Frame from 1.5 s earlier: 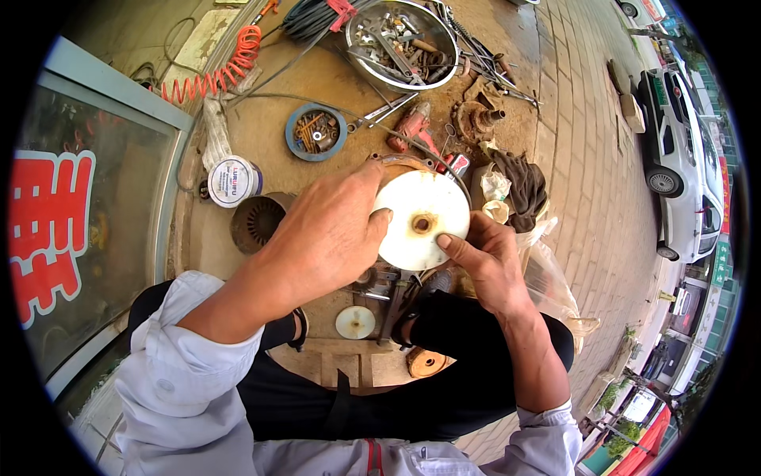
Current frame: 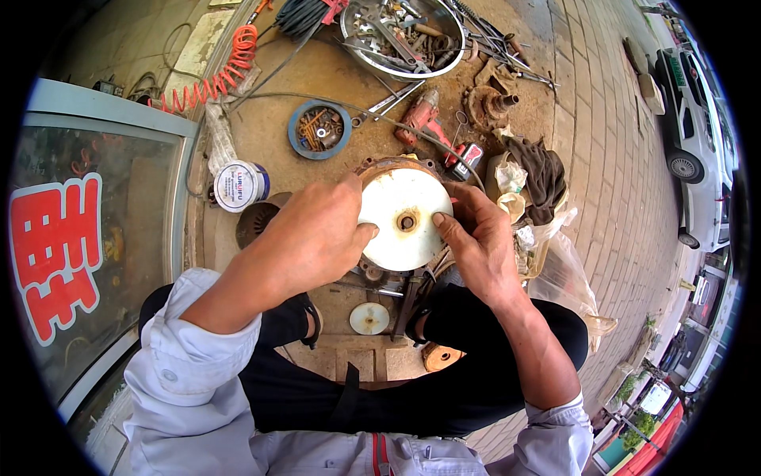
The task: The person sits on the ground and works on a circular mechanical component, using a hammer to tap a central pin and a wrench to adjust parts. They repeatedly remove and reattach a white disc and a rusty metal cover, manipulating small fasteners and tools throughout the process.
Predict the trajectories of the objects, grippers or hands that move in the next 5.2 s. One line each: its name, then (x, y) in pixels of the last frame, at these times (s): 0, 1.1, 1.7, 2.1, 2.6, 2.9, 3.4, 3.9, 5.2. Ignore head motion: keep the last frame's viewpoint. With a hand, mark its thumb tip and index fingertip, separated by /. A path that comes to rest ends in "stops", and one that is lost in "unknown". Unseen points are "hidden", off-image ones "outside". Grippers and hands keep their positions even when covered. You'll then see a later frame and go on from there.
white plastic impeller disc: (404, 220) (393, 213) (398, 203) (394, 202) (400, 201) (402, 202) (407, 205) (407, 204) (386, 231)
left hand: (368, 229)/(349, 206) (388, 160)/(374, 144) (363, 238)/(389, 162) (362, 234)/(387, 159) (372, 233)/(390, 159) (374, 236)/(393, 160) (381, 242)/(402, 170) (380, 240)/(400, 166) (373, 250)/(395, 172)
right hand: (438, 216)/(442, 193) (419, 172)/(432, 174) (605, 256)/(606, 210) (612, 296)/(612, 243) (587, 278)/(589, 233) (579, 280)/(581, 237) (555, 274)/(560, 234) (547, 278)/(550, 241) (527, 326)/(551, 285)

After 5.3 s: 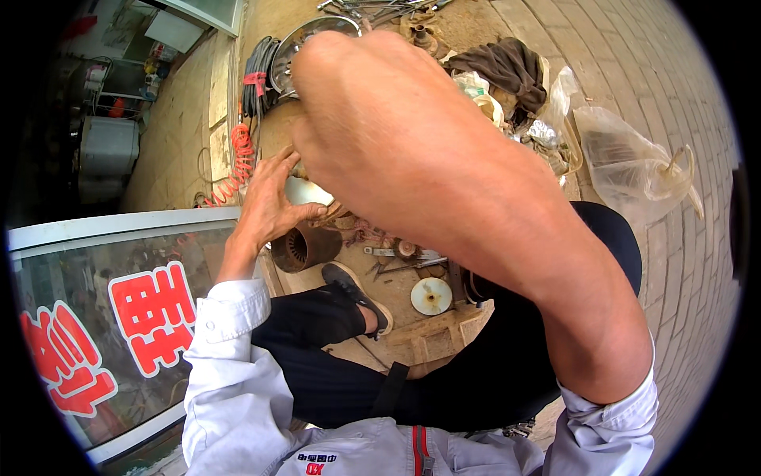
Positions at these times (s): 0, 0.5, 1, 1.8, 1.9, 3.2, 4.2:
white plastic impeller disc: (307, 192) (314, 173) stops
rusty round metal cover: (520, 310) (520, 310) (520, 310) (520, 310) (520, 310) (520, 310) (544, 303)
left hand: (320, 215)/(299, 154) (316, 211)/(296, 145) (211, 196)/(188, 167) (239, 220)/(222, 187) (242, 213)/(230, 177) (217, 236)/(213, 210) (258, 244)/(247, 214)
right hand: (334, 173)/(328, 126) (343, 100)/(370, 96) (431, 105)/(448, 92) (446, 273)/(449, 267) (442, 274)/(448, 263) (566, 239)/(573, 238) (554, 307)/(558, 305)

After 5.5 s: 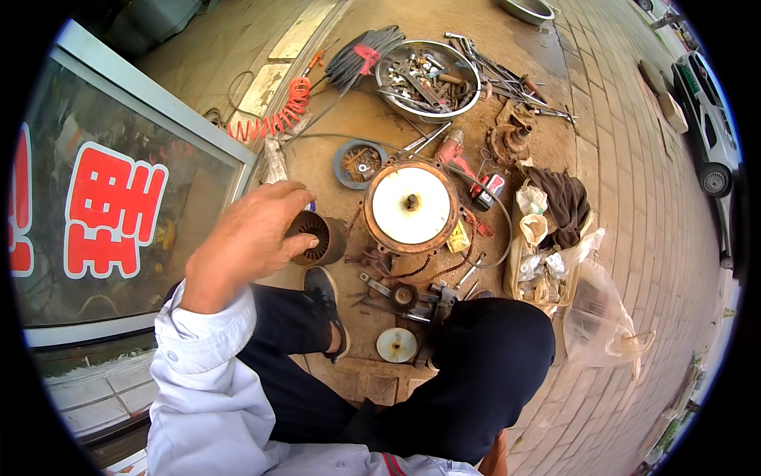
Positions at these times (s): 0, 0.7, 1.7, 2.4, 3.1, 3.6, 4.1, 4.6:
rusty round metal cover: hidden (452, 388) hidden (624, 337) (505, 238) (454, 202) (391, 307) (395, 322)
left hand: (307, 247)/(309, 202) (332, 240)/(341, 200) (420, 261)/(440, 240) (412, 203)/(412, 164) (426, 205)/(433, 180) (393, 178)/(397, 138) (299, 305)/(288, 335) (301, 301)/(300, 348)
right hand: (489, 398)/(498, 396) (488, 395)/(498, 396) (472, 406)/(480, 408) (613, 357)/(631, 341) (578, 194)/(564, 181) (550, 156)/(525, 140) (535, 268)/(582, 249) (536, 287)/(569, 290)

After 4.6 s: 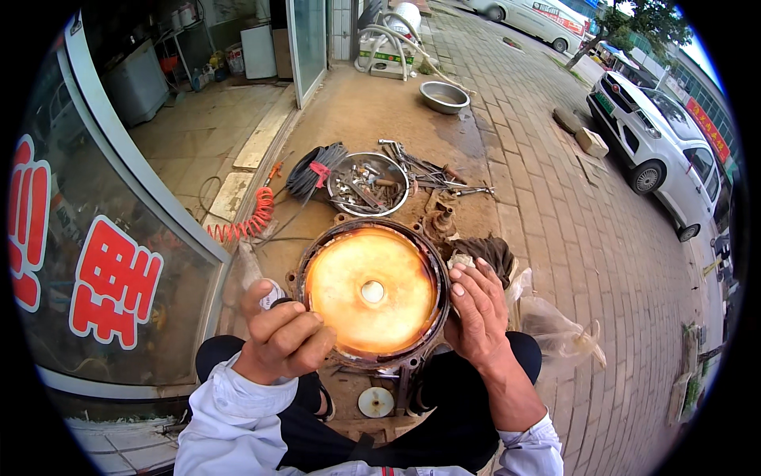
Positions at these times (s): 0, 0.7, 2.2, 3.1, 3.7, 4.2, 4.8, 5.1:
left hand: (319, 322)/(327, 338) (334, 303)/(319, 283) (338, 266)/(337, 256) (337, 267)/(338, 257) (336, 268)/(335, 253) (354, 316)/(333, 254) stops
right hand: (444, 295)/(451, 283) (430, 290)/(435, 241) (393, 280)/(402, 294) (393, 282)/(404, 295) (393, 282)/(406, 292) (388, 313)/(398, 255) stops

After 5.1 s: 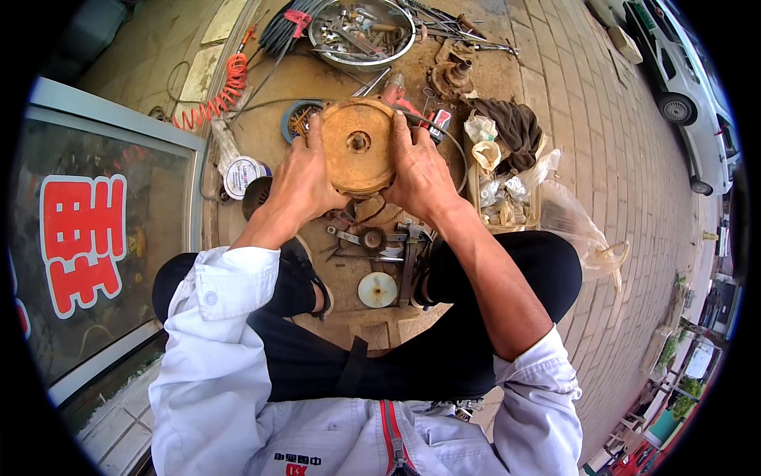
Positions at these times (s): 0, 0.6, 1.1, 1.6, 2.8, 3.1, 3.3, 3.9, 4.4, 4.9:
claw hammer: (410, 262) (410, 262) (410, 260) (408, 263) hidden hidden (412, 292) (451, 257) (401, 262) (479, 153)
left hand: (339, 193)/(308, 114) (346, 197)/(307, 114) (335, 127)/(328, 127) (335, 131)/(327, 132) (353, 141)/(331, 127) (335, 138)/(328, 132) (325, 129)/(334, 132) (329, 119)/(305, 107) (337, 201)/(348, 99) (349, 185)/(312, 97)
right hand: (387, 186)/(406, 110) (397, 188)/(414, 111) (410, 229)/(417, 229) (397, 263)/(413, 263) (423, 283)/(431, 281) (409, 271)/(413, 271) (409, 252)/(409, 253) (439, 235)/(438, 239) (387, 250)/(397, 253) (444, 178)/(461, 152)

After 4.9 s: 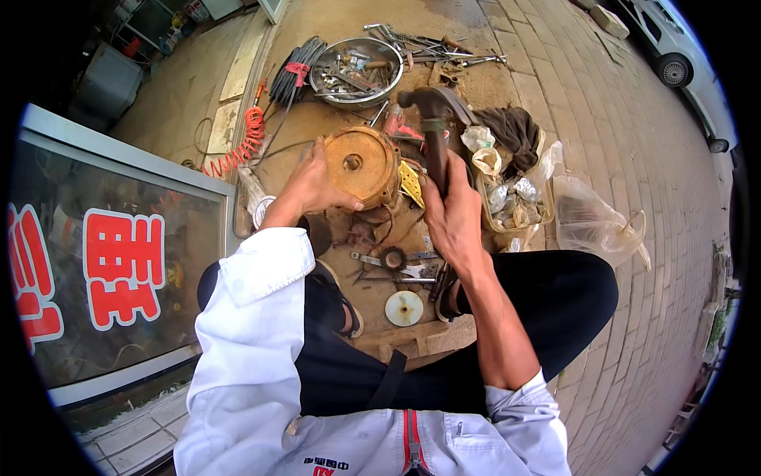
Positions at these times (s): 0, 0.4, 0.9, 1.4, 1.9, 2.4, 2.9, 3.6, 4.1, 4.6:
claw hammer: (435, 145) (389, 126) (404, 173) (395, 197) (376, 198) (328, 134) (380, 116) (419, 140) (432, 281) (423, 281)
left hand: (356, 206)/(315, 136) (361, 209)/(319, 139) (358, 208)/(316, 139) (354, 207)/(335, 140) (360, 204)/(321, 158) (359, 201)/(321, 165) (359, 208)/(314, 162) (359, 208)/(319, 162) (351, 131)/(347, 131) (332, 127)/(335, 136)
right hand: (427, 181)/(439, 156) (416, 157)/(423, 150) (434, 211)/(440, 206) (422, 233)/(428, 229) (411, 236)/(416, 230) (344, 172)/(361, 169) (391, 149)/(410, 147) (419, 173)/(436, 181) (425, 274)/(429, 281) (418, 273)/(416, 282)

